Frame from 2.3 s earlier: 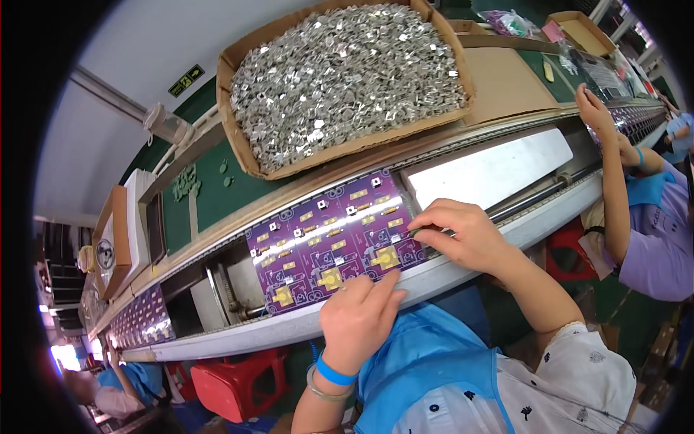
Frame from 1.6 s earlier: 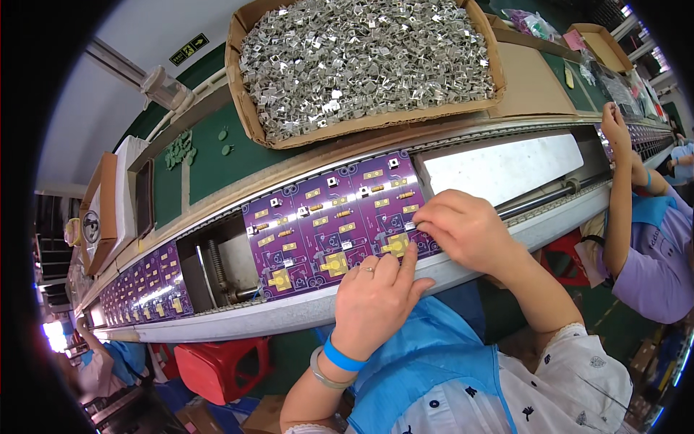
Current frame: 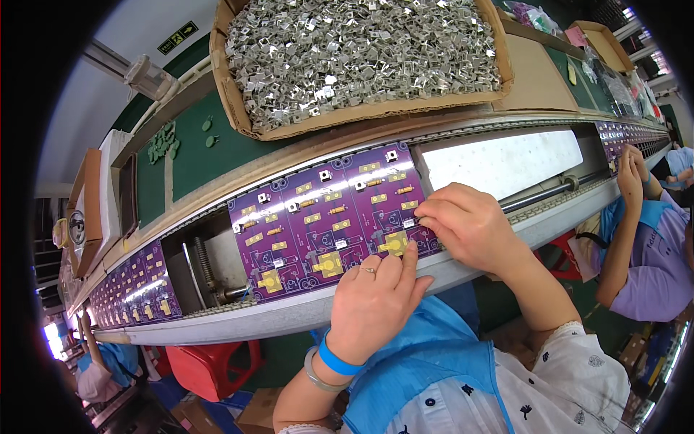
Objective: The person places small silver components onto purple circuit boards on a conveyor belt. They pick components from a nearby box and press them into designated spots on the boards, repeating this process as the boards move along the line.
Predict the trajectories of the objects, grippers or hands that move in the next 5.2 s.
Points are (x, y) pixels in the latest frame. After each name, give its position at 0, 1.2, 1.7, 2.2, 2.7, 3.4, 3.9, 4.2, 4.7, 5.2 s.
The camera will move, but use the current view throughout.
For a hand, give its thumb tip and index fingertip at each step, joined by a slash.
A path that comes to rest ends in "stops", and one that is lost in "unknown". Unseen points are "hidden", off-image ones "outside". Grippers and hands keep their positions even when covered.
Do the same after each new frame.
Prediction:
left hand: (423, 280)/(413, 247) (378, 318)/(377, 259) (389, 294)/(365, 268) (391, 294)/(368, 267) (386, 294)/(364, 270) (374, 292)/(357, 264) (382, 287)/(362, 266) (388, 286)/(369, 265) stops

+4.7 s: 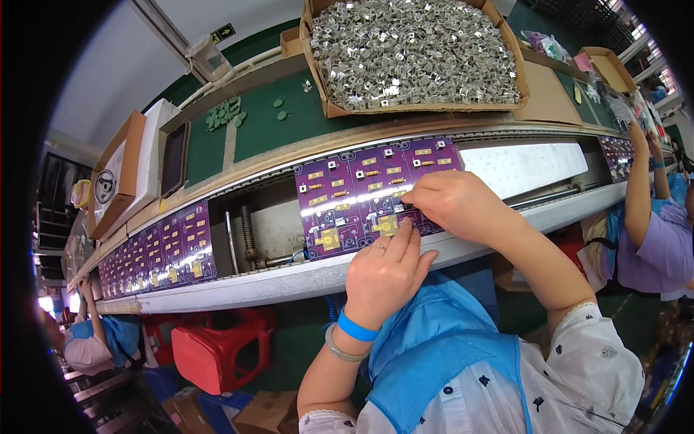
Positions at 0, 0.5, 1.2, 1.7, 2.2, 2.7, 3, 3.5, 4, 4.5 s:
green disc component: hidden hidden hidden hidden (397, 273) (374, 284) (362, 212) (355, 218) (354, 220) (358, 227)
left hand: (429, 253)/(416, 233) (430, 252)/(417, 232) (323, 280)/(354, 229) (360, 271)/(363, 248) (384, 276)/(374, 273) (366, 285)/(360, 281) (375, 263)/(361, 245) (379, 261)/(364, 245) (378, 260)/(365, 243) (354, 261)/(342, 242)
right hand: (425, 209)/(412, 199) (425, 209)/(415, 200) (401, 303)/(390, 285) (391, 283)/(389, 268) (402, 289)/(390, 269) (377, 288)/(368, 277) (370, 216)/(363, 207) (366, 219)/(360, 212) (362, 223)/(356, 215) (365, 234)/(358, 213)

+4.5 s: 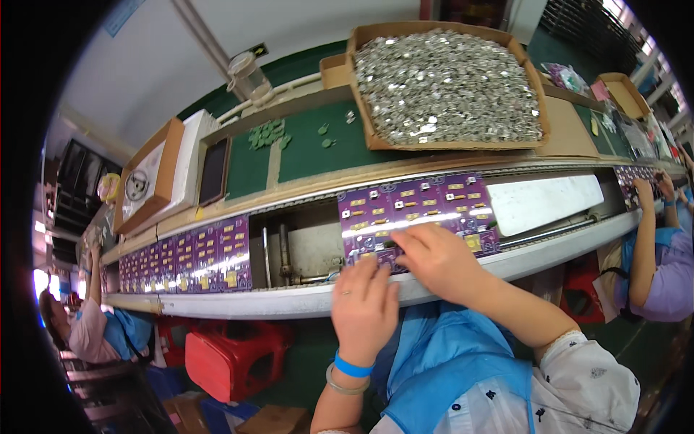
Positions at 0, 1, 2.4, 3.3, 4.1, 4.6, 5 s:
purple circuit board panel: (418, 220) (575, 194) (604, 191) stops
purple circuit board panel: (217, 257) hidden (220, 258) (332, 234) (453, 217) stops
small silver clip: hidden hidden hidden hidden hidden (511, 105) (515, 124)
left hand: (390, 284)/(380, 265) (553, 219)/(540, 202) (196, 276)/(201, 278) (289, 294)/(275, 276) (469, 150)/(461, 138) (467, 104)/(460, 94) (496, 123)/(492, 119)
right hand: (402, 259)/(397, 238) (464, 343)/(460, 336) (478, 259)/(477, 253) (478, 263)/(477, 254) (476, 109)/(479, 103) (507, 115)/(502, 106) (509, 135)/(506, 124)

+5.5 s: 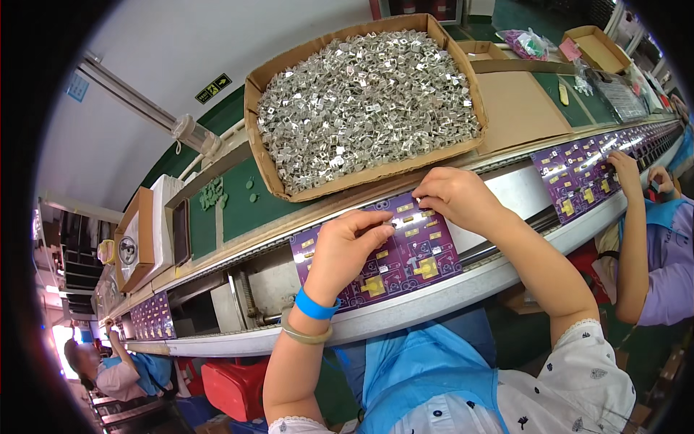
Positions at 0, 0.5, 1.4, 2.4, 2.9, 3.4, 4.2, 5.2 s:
left hand: (388, 231)/(389, 215) (398, 230)/(397, 217) (376, 211)/(369, 216) (373, 219)/(369, 221) (362, 224)/(360, 221) (348, 132)/(342, 126) (360, 136)/(352, 128) (320, 246)/(332, 230)
right hand: (424, 203)/(419, 193) (427, 204)/(422, 188) (444, 166)/(440, 157) (511, 112)/(502, 123) (498, 123)/(484, 138) (382, 126)/(381, 118) (379, 133)/(378, 124) (375, 206)/(360, 200)

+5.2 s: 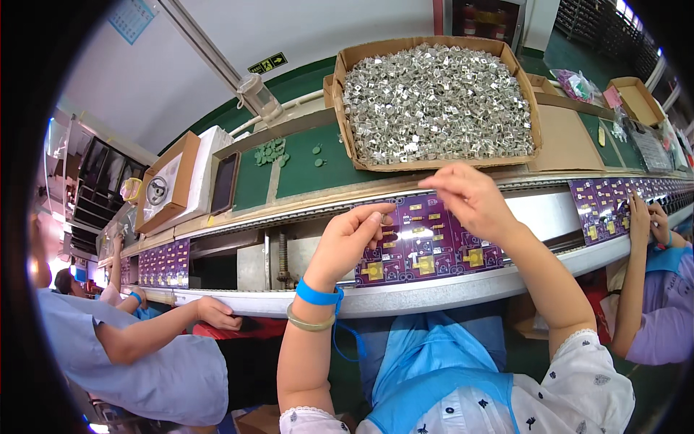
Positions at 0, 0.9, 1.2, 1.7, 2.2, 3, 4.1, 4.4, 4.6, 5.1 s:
small silver clip: (386, 214) (401, 221) stops
left hand: (381, 218)/(393, 207) (399, 223)/(398, 212) (402, 223)/(402, 215) (411, 209)/(409, 196) (442, 147)/(438, 140) (416, 140)/(412, 129) (351, 234)/(350, 222) (360, 231)/(360, 218) (358, 231)/(359, 218) (356, 235)/(358, 220)
right hand: (441, 191)/(428, 183) (437, 204)/(430, 201) (435, 204)/(432, 198) (460, 157)/(460, 151) (451, 128)/(449, 122) (462, 160)/(449, 149) (389, 214)/(390, 206) stops

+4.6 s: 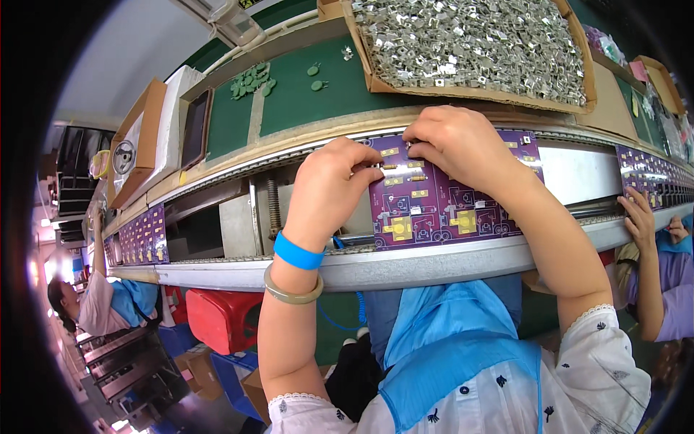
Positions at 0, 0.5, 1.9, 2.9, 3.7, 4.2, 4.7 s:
green disc component: (312, 71) (312, 71) hidden (544, 147) (541, 193) (537, 194) (534, 194)
left hand: (374, 173)/(375, 156) (372, 178)/(374, 159) (325, 85)/(311, 79) (252, 88)/(258, 85) (513, 249)/(524, 226) stops
right hand: (415, 151)/(416, 141) (413, 148)/(415, 143) (331, 60)/(332, 57) (545, 156)/(536, 138) (544, 198)/(543, 189) (539, 196)/(539, 188) (535, 200)/(535, 189)

